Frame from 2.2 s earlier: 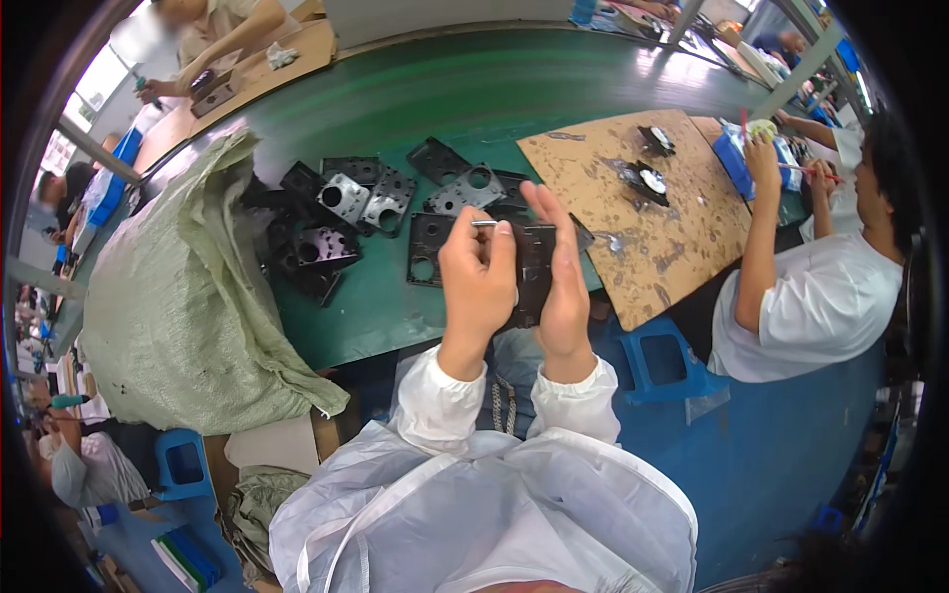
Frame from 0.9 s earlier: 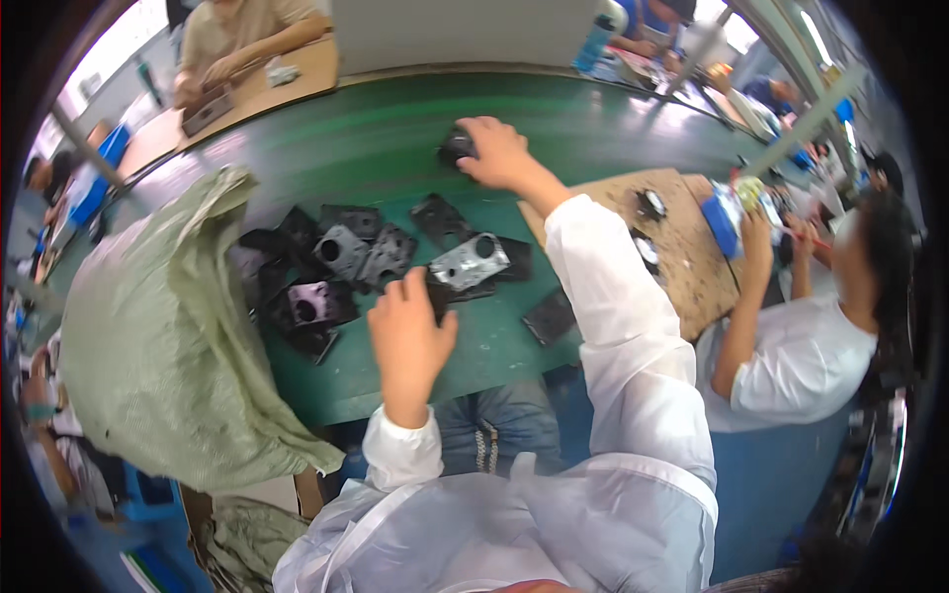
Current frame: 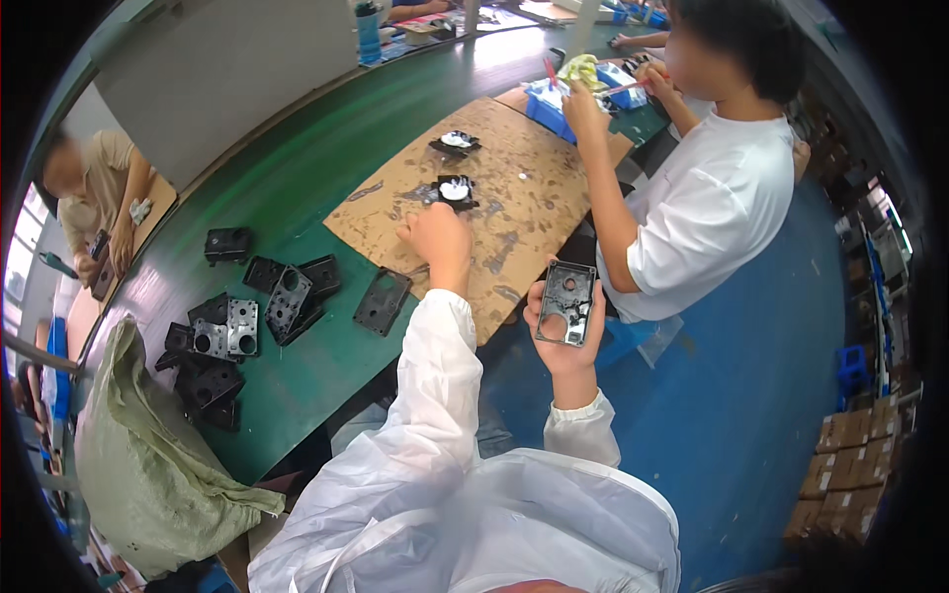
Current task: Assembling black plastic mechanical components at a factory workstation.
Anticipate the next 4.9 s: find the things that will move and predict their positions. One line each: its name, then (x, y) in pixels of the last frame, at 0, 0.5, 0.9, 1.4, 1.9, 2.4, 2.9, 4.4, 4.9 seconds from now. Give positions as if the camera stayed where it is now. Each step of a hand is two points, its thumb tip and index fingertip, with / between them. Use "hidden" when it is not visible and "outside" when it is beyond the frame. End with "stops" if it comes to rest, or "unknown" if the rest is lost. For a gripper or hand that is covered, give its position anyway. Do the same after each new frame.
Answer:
black plastic housing cover: (566, 302) (548, 303) (421, 314) (368, 342) (356, 340) (346, 338) (352, 340) (222, 226) (222, 226)
black housing with white gears: (454, 191) (450, 241) (379, 321) (348, 341) (340, 341) (332, 342) (339, 343) (221, 229) (221, 229)
black plastic housing cover: (383, 301) hidden hidden hidden hidden hidden hidden (402, 296) (543, 290)
left hand: (459, 214)/(448, 224) (419, 238)/(415, 239) (364, 279)/(369, 277) (332, 290)/(339, 294) (331, 291)/(338, 295) (336, 297)/(338, 294) (346, 298)/(352, 293) (399, 184)/(392, 181) (445, 146)/(439, 149)
right hand: (598, 281)/(553, 257) (584, 284)/(549, 256) (447, 288)/(440, 242) (397, 312)/(397, 257) (389, 303)/(387, 258) (392, 293)/(373, 266) (395, 300)/(380, 264) (403, 320)/(388, 275) (570, 317)/(575, 263)

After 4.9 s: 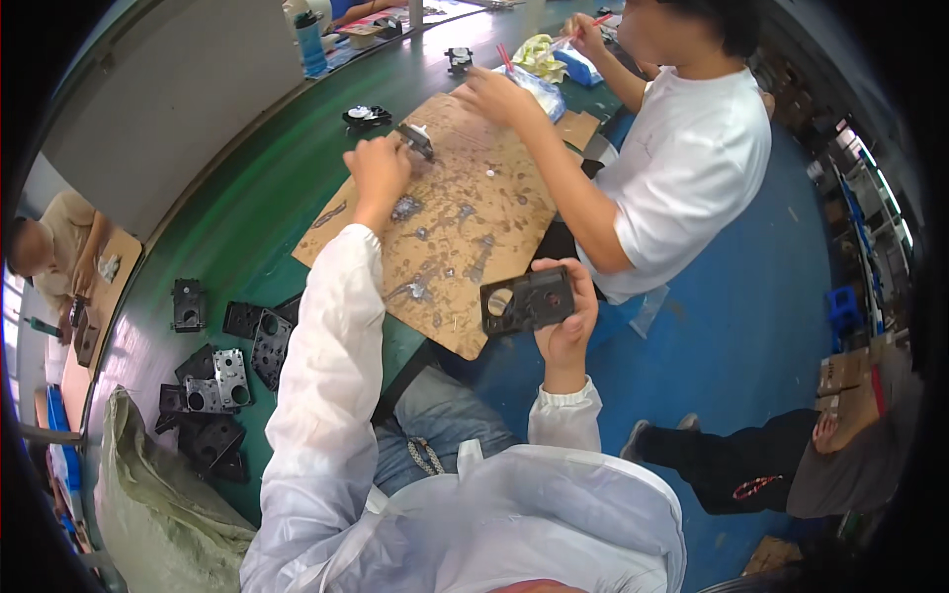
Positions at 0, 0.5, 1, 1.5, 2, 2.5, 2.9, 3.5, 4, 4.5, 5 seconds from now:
black plastic housing cover: (528, 301) (413, 354) (305, 442) (306, 441) (301, 436) (303, 425) (293, 444) (287, 487) (270, 489) (243, 473) (218, 255)
black housing with white gears: (417, 142) (320, 346) (316, 396) (315, 404) (310, 407) (307, 410) (300, 424) (285, 471) (267, 475) (242, 465) (219, 259)
black housing with white gears: hidden hidden (125, 456) (125, 456) (125, 456) (125, 456) (125, 456) (125, 456) (125, 456) (125, 456) (163, 310)
left hand: (403, 153)/(397, 157) (293, 311)/(299, 313) (286, 348)/(303, 353) (289, 349)/(309, 354) (291, 350)/(310, 355) (294, 354)/(311, 354) (283, 372)/(297, 368) (251, 412)/(265, 405) (237, 414)/(249, 404) (220, 386)/(235, 373) (164, 303)/(163, 309)
right hand: (560, 326)/(558, 266) (510, 304)/(447, 268) (364, 358)/(354, 317) (363, 349)/(350, 319) (352, 342)/(342, 326) (340, 332)/(335, 329) (324, 345)/(320, 340) (288, 373)/(297, 388) (263, 369)/(288, 391) (238, 362)/(232, 359) (207, 234)/(222, 221)

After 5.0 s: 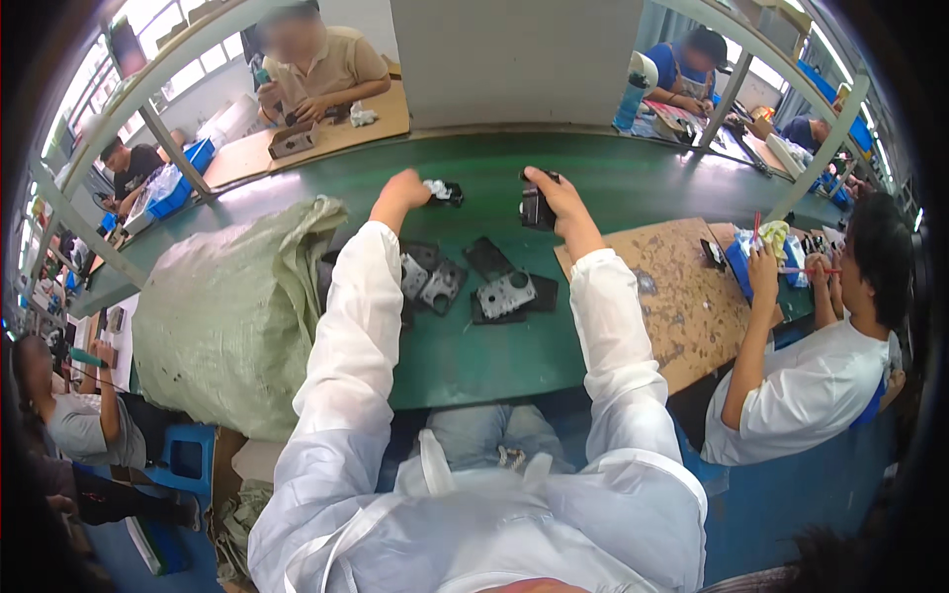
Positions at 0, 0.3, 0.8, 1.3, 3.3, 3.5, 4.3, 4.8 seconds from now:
black plastic housing cover: (538, 208) (541, 196) (511, 194) (511, 194) (511, 194) (511, 194) hidden hidden
black housing with white gears: (532, 209) (540, 202) (512, 196) (512, 196) (512, 196) (512, 196) hidden hidden
black plastic housing cover: (506, 294) (506, 294) (511, 290) (552, 252) (515, 349) (514, 349) (507, 341) (511, 190)
black housing with white gears: (442, 193) (429, 197) (417, 185) (445, 193) (498, 354) (497, 354) (495, 341) (508, 193)
left hand: (427, 186)/(418, 188) (414, 218)/(401, 210) (396, 188)/(392, 191) (426, 176)/(426, 182) (477, 313)/(478, 323) (477, 314)/(479, 325) (483, 314)/(489, 315) (492, 326)/(487, 305)
right hand: (526, 183)/(531, 184) (529, 180)/(552, 179) (531, 307)/(504, 269) (569, 261)/(552, 226) (514, 348)/(501, 329) (514, 349)/(501, 330) (517, 345)/(520, 315) (517, 184)/(533, 173)

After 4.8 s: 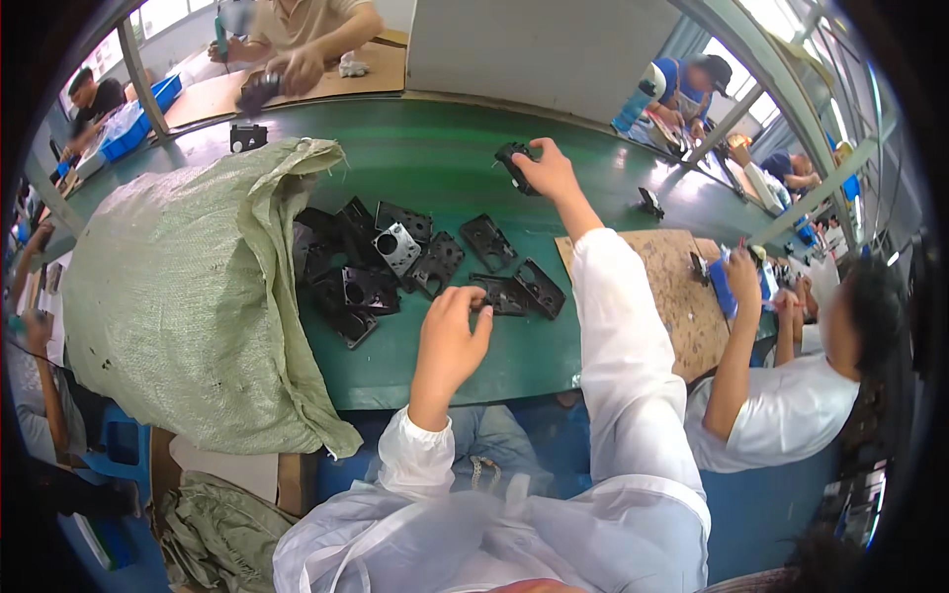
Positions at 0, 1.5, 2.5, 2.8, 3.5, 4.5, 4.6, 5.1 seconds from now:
black plastic housing cover: (517, 166) (421, 170) (421, 170) (421, 170) (421, 170) hidden hidden hidden
black housing with white gears: (515, 169) (421, 173) (421, 173) (421, 173) (421, 173) hidden hidden hidden
black plastic housing cover: hidden (360, 222) (602, 244) (632, 314) (654, 332) (608, 359) stops
black housing with white gears: (649, 202) (649, 202) (649, 202) (649, 202) (503, 165) (499, 324) (504, 326) (516, 332)
black plastic housing cover: (368, 289) (408, 288) (435, 305) (435, 305) (435, 305) hidden hidden hidden
left hand: (485, 317)/(480, 292) (431, 317)/(408, 277) (355, 252)/(343, 246) (460, 200)/(448, 186) (498, 161)/(493, 157) (486, 291)/(491, 295) (493, 292)/(498, 299) (502, 293)/(503, 303)
right hand: (518, 161)/(532, 153) (376, 249)/(391, 225) (570, 228)/(559, 196) (591, 298)/(582, 266) (624, 316)/(602, 285) (574, 356)/(595, 286) (568, 365)/(587, 285) (561, 369)/(572, 286)

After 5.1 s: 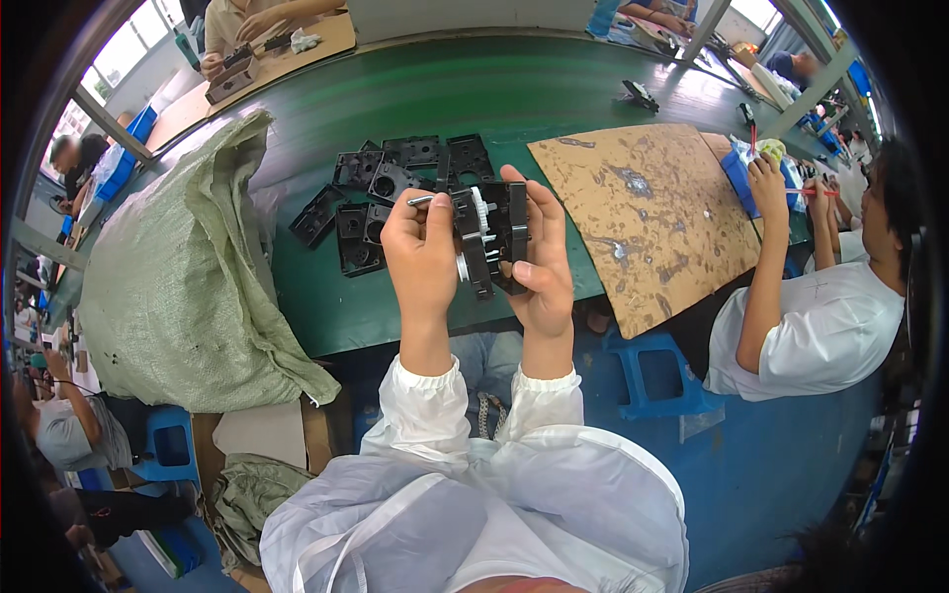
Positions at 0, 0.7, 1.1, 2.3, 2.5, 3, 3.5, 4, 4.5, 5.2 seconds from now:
black plastic housing cover: (512, 234) (481, 237) (418, 132) (349, 64) (349, 64) (349, 64) (349, 64) (349, 64) (349, 64) hidden
black housing with white gears: (473, 242) (462, 238) (408, 137) (348, 67) (348, 67) (348, 67) (348, 67) (348, 67) (348, 67) hidden
black plastic housing cover: hidden hidden hidden (607, 122) (698, 183) (750, 225) (582, 207) (490, 244) stops
black housing with white gears: (639, 95) (639, 95) (639, 95) (639, 95) (639, 95) (503, 53) (429, 134) (437, 242) (446, 242) (459, 245)
left hand: (441, 201)/(446, 212) (453, 213)/(457, 215) (431, 222)/(429, 203) (531, 124)/(546, 113) (518, 76)/(525, 74) (474, 70)/(466, 75) (388, 167)/(386, 151) (410, 212)/(416, 213) (419, 211)/(427, 209) (432, 213)/(434, 213)
right hand: (520, 274)/(523, 177) (508, 246)/(503, 185) (478, 180)/(471, 90) (648, 133)/(592, 105) (721, 214)/(674, 150) (754, 258)/(726, 205) (596, 229)/(571, 164) (495, 265)/(484, 188) (492, 256)/(484, 189) (498, 246)/(481, 199)

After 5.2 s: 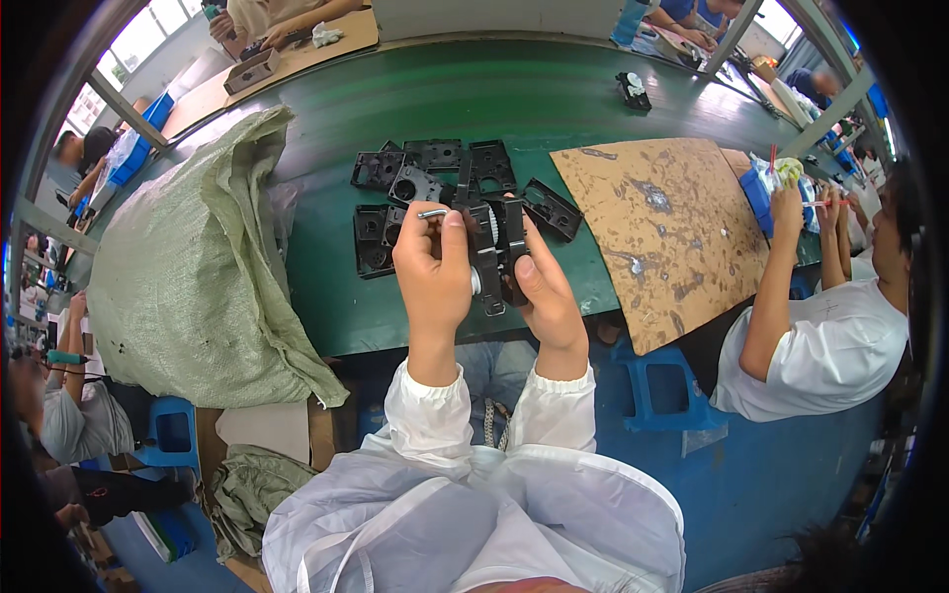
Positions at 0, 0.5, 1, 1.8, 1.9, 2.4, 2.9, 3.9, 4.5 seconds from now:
black plastic housing cover: (513, 252) (509, 254) (489, 256) (508, 239) (505, 234) (482, 85) (455, 92) stops
black housing with white gears: (485, 258) (482, 262) (465, 260) (503, 258) (499, 253) (486, 89) (456, 96) stops
black housing with white gears: hidden hidden hidden (644, 107) (644, 107) (644, 107) (644, 107) (644, 107) (528, 98)
left hand: (454, 221)/(457, 221) (455, 225)/(455, 227) (444, 225)/(447, 208) (502, 289)/(488, 241) (500, 287)/(485, 237) (395, 232)/(372, 218) (373, 226)/(367, 234) (445, 224)/(442, 230) (455, 226)/(451, 229)
right hand: (520, 258)/(504, 208) (514, 266)/(512, 204) (510, 266)/(506, 208) (543, 249)/(537, 212) (541, 228)/(529, 203) (503, 59)/(499, 68) (512, 130)/(516, 114) (579, 94)/(577, 59) (540, 109)/(516, 75)

